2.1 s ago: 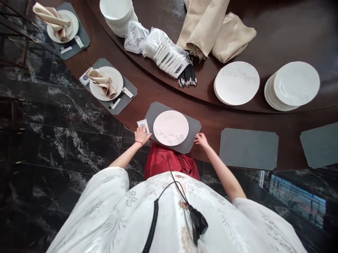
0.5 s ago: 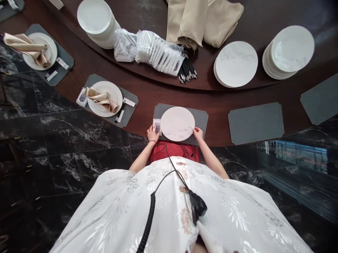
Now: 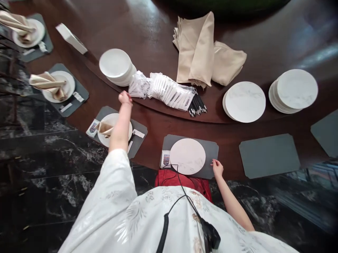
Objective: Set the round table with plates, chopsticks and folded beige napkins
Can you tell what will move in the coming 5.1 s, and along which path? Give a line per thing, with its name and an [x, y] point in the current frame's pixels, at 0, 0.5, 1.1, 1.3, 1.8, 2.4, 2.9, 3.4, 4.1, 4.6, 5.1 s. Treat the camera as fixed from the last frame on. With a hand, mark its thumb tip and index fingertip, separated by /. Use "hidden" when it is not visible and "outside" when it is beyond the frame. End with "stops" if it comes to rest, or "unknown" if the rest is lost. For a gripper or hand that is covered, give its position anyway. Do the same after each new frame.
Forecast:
small white plate: [115, 63] [135, 94] [162, 135] [178, 152] [178, 157] [178, 159] [178, 153] stops
pair of black chopsticks: hidden hidden hidden hidden hidden hidden hidden [218, 118] [217, 152] [212, 174] [209, 173]
right hand: [214, 162]/[213, 162] [207, 166]/[206, 166] [183, 159]/[182, 153] [184, 160]/[187, 155] [186, 159]/[189, 155] [191, 157]/[195, 152] [218, 124]/[220, 123] [218, 122]/[219, 123] [210, 156]/[210, 158] [205, 178]/[204, 180] [204, 179]/[202, 180]

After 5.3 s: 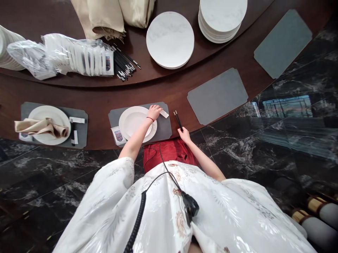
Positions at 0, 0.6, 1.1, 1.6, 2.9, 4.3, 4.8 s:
white chopstick rest: [163, 112] [162, 112] [155, 115] [155, 115] [155, 115] [155, 115] [148, 118]
pair of black chopsticks: [178, 122] [174, 122] [160, 123] [159, 123] [150, 137] stops
left hand: [160, 113]/[164, 110] [159, 115]/[159, 111] [143, 119]/[143, 114] [130, 122]/[131, 117] [63, 18]/[68, 30] [128, 136]/[128, 135] [120, 126]/[120, 126]
right hand: [178, 129]/[179, 131] [177, 130]/[174, 131] [161, 130]/[163, 128] [160, 132]/[162, 129] [133, 123]/[133, 124] [150, 143]/[150, 143] [144, 116]/[147, 117]

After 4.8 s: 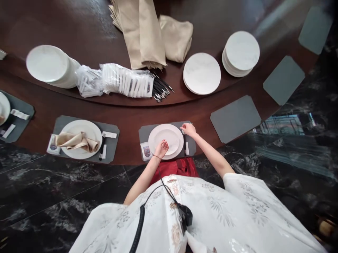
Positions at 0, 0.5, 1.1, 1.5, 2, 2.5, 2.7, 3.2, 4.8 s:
white chopstick rest: [185, 129] [168, 126] stops
beige cloth napkin: [151, 35] [136, 20] hidden hidden hidden hidden hidden outside outside
left hand: [165, 140]/[164, 140] [158, 133]/[158, 134] [142, 132]/[142, 130] [259, 236]/[261, 234] outside unknown
right hand: [181, 127]/[182, 128] [155, 57]/[156, 57] unknown

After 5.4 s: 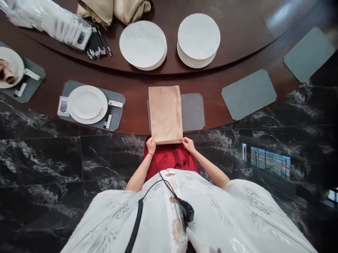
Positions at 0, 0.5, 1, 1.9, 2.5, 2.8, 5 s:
beige cloth napkin: [166, 115] [167, 114] [168, 114] [167, 119] [167, 123] [165, 123] [169, 126]
left hand: [153, 141]/[154, 143] [159, 138]/[155, 137] [159, 137]/[157, 138] [157, 134]/[156, 134] [156, 136]/[155, 137] [149, 133]/[150, 132] [154, 130]/[152, 125]
right hand: [181, 141]/[180, 142] [182, 135]/[180, 135] [182, 135]/[183, 136] [184, 129]/[183, 132] [181, 132]/[183, 132] [180, 130]/[181, 129] [159, 121]/[160, 122]

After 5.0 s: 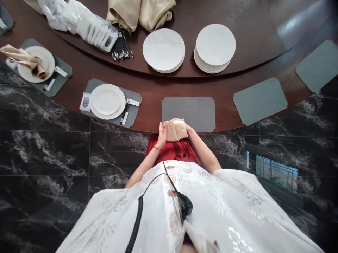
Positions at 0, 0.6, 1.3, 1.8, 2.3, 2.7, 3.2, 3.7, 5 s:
beige cloth napkin: [175, 129] [154, 119] [150, 117] [151, 120] [154, 120] [113, 102] [96, 110] stops
large white marbled plate: [216, 44] [216, 44] [216, 44] [216, 44] [216, 44] [216, 44] [216, 44] [216, 44] [183, 77]
left hand: [167, 126]/[166, 121] [152, 117]/[151, 114] [152, 120]/[151, 121] [153, 114]/[157, 115] [149, 116]/[150, 112] [113, 108]/[109, 106] unknown
right hand: [173, 120]/[172, 122] [160, 124]/[162, 121] [154, 127]/[150, 126] [160, 128]/[155, 124] unknown

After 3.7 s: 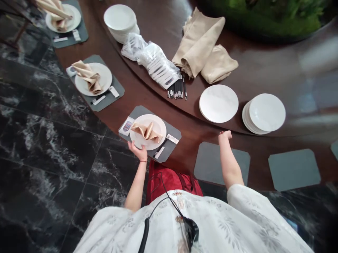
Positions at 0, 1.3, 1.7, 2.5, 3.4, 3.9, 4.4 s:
large white marbled plate: [267, 112] [218, 158] stops
wet wipe packet: hidden [173, 80] [173, 80] [173, 80] [177, 72] [188, 76] [194, 124]
large dark wooden turntable: [235, 60] [235, 60] [235, 60] [235, 60] [235, 60] [253, 66] [256, 73]
right hand: [229, 130]/[226, 129] [239, 150]/[239, 146] [235, 159]/[231, 154] [246, 131]/[240, 128] [251, 137]/[247, 134] [261, 139]/[256, 138] [277, 142]/[269, 136]

